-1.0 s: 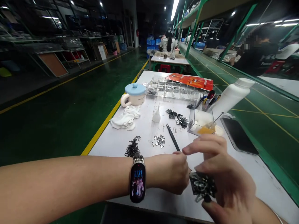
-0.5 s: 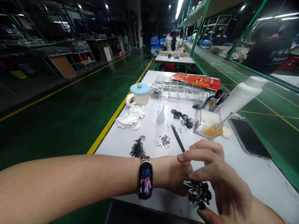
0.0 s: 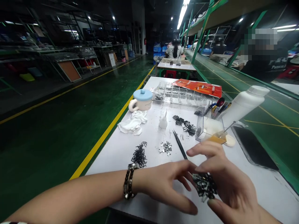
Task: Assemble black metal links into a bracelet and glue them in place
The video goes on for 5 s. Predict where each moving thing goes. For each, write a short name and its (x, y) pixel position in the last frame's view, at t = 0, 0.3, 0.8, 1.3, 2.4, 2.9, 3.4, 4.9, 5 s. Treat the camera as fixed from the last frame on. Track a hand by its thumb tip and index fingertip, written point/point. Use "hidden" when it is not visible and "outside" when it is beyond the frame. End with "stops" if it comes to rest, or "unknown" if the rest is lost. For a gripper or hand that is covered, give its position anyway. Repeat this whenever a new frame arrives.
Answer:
black metal link bracelet piece: (205, 185) (184, 173) hidden hidden hidden hidden (193, 167) (189, 175) (190, 177)
left hand: (199, 216)/(206, 183) (181, 177)/(180, 158) unknown
right hand: (206, 194)/(198, 176) (190, 182)/(182, 161) (149, 141)/(144, 142) (148, 141)/(145, 144) (151, 141)/(149, 143) (169, 149)/(168, 148) (206, 150)/(205, 151) (192, 171)/(194, 172) (191, 174)/(194, 172)

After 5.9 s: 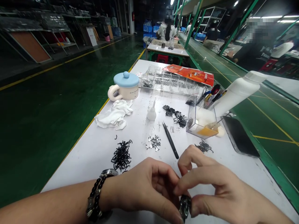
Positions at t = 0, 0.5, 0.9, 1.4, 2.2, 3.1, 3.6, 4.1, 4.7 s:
black metal link bracelet piece: (185, 207) (186, 212) (188, 211) (181, 191) (180, 180) (176, 171) stops
left hand: outside/(181, 201) outside/(187, 200) outside/(187, 198) (181, 198)/(184, 178) (180, 187)/(180, 172) (180, 176)/(179, 166) (179, 171)/(179, 166) (180, 173)/(179, 166) (180, 175)/(179, 166)
right hand: (187, 212)/(180, 203) (188, 221)/(182, 208) (201, 217)/(182, 178) (208, 156)/(207, 157) (210, 160)/(213, 166) (188, 174)/(189, 185) (189, 177)/(184, 179) (190, 179)/(184, 178) (185, 176)/(185, 181)

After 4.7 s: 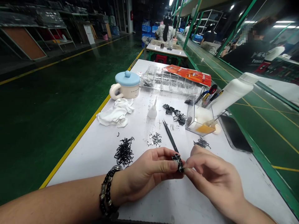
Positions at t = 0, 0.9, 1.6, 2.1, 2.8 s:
left hand: (182, 165)/(180, 159) (183, 165)/(180, 160) (182, 165)/(180, 162) (182, 164)/(180, 160) (177, 182)/(189, 152)
right hand: (186, 167)/(186, 171) (191, 170)/(185, 170) (192, 170)/(185, 171) (191, 176)/(184, 168) (186, 168)/(180, 160)

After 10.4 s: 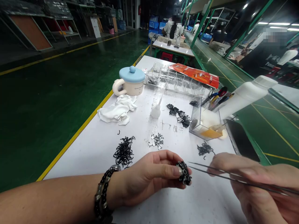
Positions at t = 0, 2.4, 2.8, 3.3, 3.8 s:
black metal link bracelet piece: (184, 173) (185, 187) (184, 184) (184, 177) (182, 172)
black tweezers: hidden hidden (192, 159) (183, 147) (183, 147)
left hand: (186, 174)/(185, 165) (184, 186)/(186, 175) (184, 185)/(184, 173) (189, 183)/(180, 168) (188, 180)/(178, 166)

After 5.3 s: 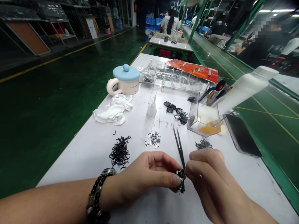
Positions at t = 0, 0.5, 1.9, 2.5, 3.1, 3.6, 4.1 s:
left hand: (183, 183)/(179, 171) (183, 185)/(182, 174) (181, 182)/(182, 174) (180, 178)/(182, 173) (178, 173)/(181, 172) (179, 185)/(179, 174) (178, 182)/(180, 167)
right hand: (193, 175)/(188, 173) (199, 176)/(188, 173) (192, 171)/(188, 173) (193, 170)/(187, 170) (190, 171)/(185, 173) (193, 174)/(185, 177) (194, 185)/(188, 161)

